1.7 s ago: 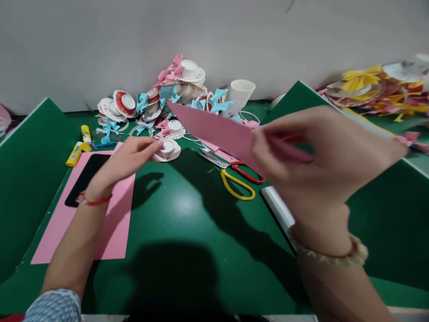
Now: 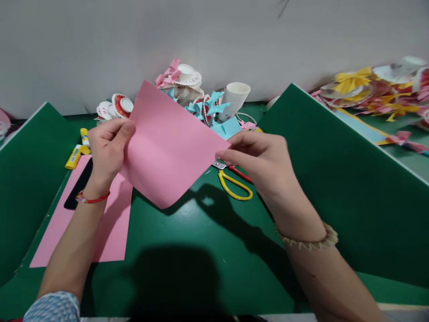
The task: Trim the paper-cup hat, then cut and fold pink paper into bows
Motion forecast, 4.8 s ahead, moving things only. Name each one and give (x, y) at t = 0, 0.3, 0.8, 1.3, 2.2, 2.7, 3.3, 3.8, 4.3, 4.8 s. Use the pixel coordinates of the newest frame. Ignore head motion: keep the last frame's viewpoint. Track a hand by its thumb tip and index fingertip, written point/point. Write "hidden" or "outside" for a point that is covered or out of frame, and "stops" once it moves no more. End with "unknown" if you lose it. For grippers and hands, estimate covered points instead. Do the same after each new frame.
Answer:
folded pink paper sheet: (168, 146) (167, 205) (171, 204) (152, 206) (161, 195) (165, 203) (169, 205) (157, 204) (169, 214) (173, 215)
pink craft knife: hidden hidden hidden hidden (229, 151) (204, 174) (216, 180) (216, 180) (216, 180) hidden
left hand: (135, 122)/(133, 134) (181, 169)/(180, 178) (162, 171)/(155, 177) (139, 169)/(132, 172) (157, 170)/(155, 166) (179, 233)/(182, 219) (176, 178)/(171, 183) (152, 174)/(152, 179) (169, 182)/(169, 188) (164, 182)/(167, 176)
right hand: (213, 151)/(219, 161) (193, 168)/(188, 162) (196, 175)/(197, 181) (209, 169)/(207, 173) (235, 130)/(233, 127) (199, 173)/(191, 171) (178, 179)/(176, 181) (209, 177)/(206, 180) (181, 183)/(179, 188) (188, 184)/(185, 189)

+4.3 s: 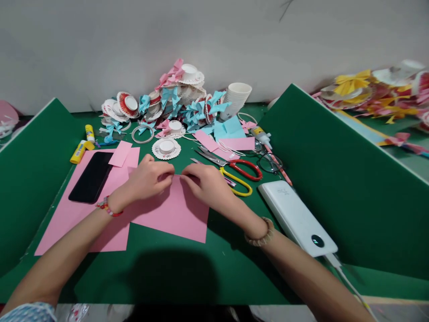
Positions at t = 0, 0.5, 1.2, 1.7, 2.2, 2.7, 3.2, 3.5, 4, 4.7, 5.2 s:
folded pink paper sheet: (171, 206) (174, 207) (173, 191) (161, 198) (161, 197) (159, 198) (157, 200) (157, 201) (156, 201) (155, 211) (157, 211)
pink craft knife: (224, 178) hidden hidden (209, 172) (215, 169) (200, 200) (201, 184) (209, 186) (204, 186) (208, 191) (209, 191)
red and yellow scissors: (226, 165) (226, 165) (226, 165) (226, 165) (226, 165) (226, 165) (226, 165) (227, 163) (220, 153) stops
left hand: (172, 175)/(171, 181) (167, 174)/(169, 170) (172, 152)/(169, 160) (172, 213)/(175, 203) (166, 222)/(172, 216) (157, 204)/(163, 199) (186, 202)/(186, 180) (189, 204)/(189, 179) (189, 205)/(189, 182) (188, 217)/(191, 193) (188, 218)/(192, 194)
right hand: (183, 176)/(181, 181) (190, 177)/(187, 182) (214, 171)/(210, 174) (207, 174)/(208, 172) (214, 172)/(211, 170) (198, 199)/(196, 201) (199, 183)/(199, 184) (225, 173)/(221, 168) (197, 188)/(195, 183) (203, 190)/(202, 192) (203, 190)/(203, 192)

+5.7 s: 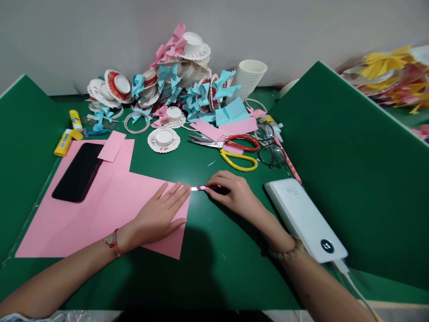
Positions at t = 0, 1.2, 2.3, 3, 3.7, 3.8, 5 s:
left hand: (187, 220)/(191, 193) (185, 219)/(190, 193) (187, 200)/(181, 194) (191, 199)/(180, 194) (184, 228)/(188, 200) (188, 230)/(192, 202) (192, 233)/(194, 204)
right hand: (206, 189)/(204, 190) (204, 183)/(200, 183) (211, 182)/(211, 184) (210, 187)/(208, 188) (202, 189)/(198, 187) (203, 190)/(200, 188) (206, 186)/(201, 187)

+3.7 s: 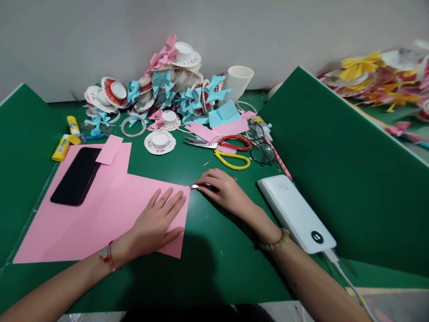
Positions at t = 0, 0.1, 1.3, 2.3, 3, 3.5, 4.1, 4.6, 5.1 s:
pink craft knife: (208, 185) (210, 186) (211, 182) (211, 181) (214, 177) (214, 177) (210, 179) stops
left hand: (182, 226)/(185, 199) (186, 229)/(189, 201) (189, 232)/(191, 203) (189, 232)/(192, 203) (189, 232)/(193, 200) (190, 233)/(189, 209) unknown
right hand: (198, 188)/(195, 186) (199, 189)/(197, 188) (202, 185)/(198, 187) (203, 183)/(199, 185) (225, 163)/(193, 197) (209, 181)/(177, 188) (203, 182)/(199, 181) (202, 184)/(198, 183) (199, 183)/(196, 182)

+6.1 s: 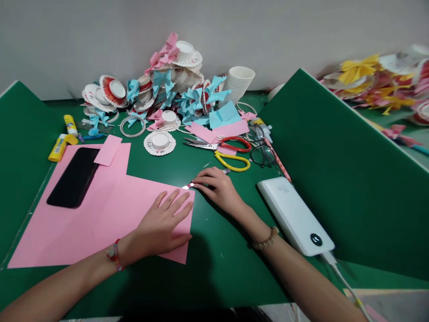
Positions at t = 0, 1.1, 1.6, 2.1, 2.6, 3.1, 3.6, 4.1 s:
folded pink paper sheet: (154, 216) (154, 216) (166, 214) hidden hidden hidden (167, 214) (167, 214)
pink craft knife: (205, 180) (199, 177) (213, 176) (213, 176) (213, 177) (211, 177) (205, 175) (206, 175)
left hand: (189, 235)/(192, 204) (188, 234)/(183, 197) (202, 235)/(199, 193) unknown
right hand: (193, 184)/(190, 184) (187, 183)/(184, 183) (202, 182)/(200, 182) (202, 181)/(199, 181) (203, 181)/(200, 181) (198, 181)/(196, 181) (193, 180)/(191, 180) (194, 180)/(192, 180)

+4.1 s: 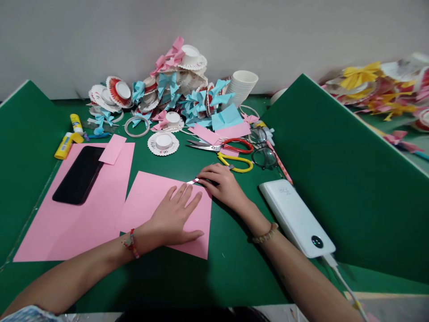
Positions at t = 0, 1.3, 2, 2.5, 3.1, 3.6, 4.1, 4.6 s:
folded pink paper sheet: (170, 213) (169, 213) (170, 213) (169, 213) (181, 217) stops
pink craft knife: (209, 175) (199, 172) (197, 172) (190, 169) (202, 171) (201, 172) (200, 172) (192, 170)
left hand: (202, 233)/(201, 194) (200, 225)/(185, 188) (197, 224)/(185, 188) (197, 224)/(185, 189) (216, 227)/(198, 193) (190, 214)/(186, 187) stops
right hand: (198, 180)/(195, 180) (187, 178)/(184, 178) (186, 176)/(185, 176) (177, 175)/(176, 175) (190, 177)/(188, 178) (191, 178)/(188, 178) (189, 176)/(187, 177) (180, 174)/(178, 176)

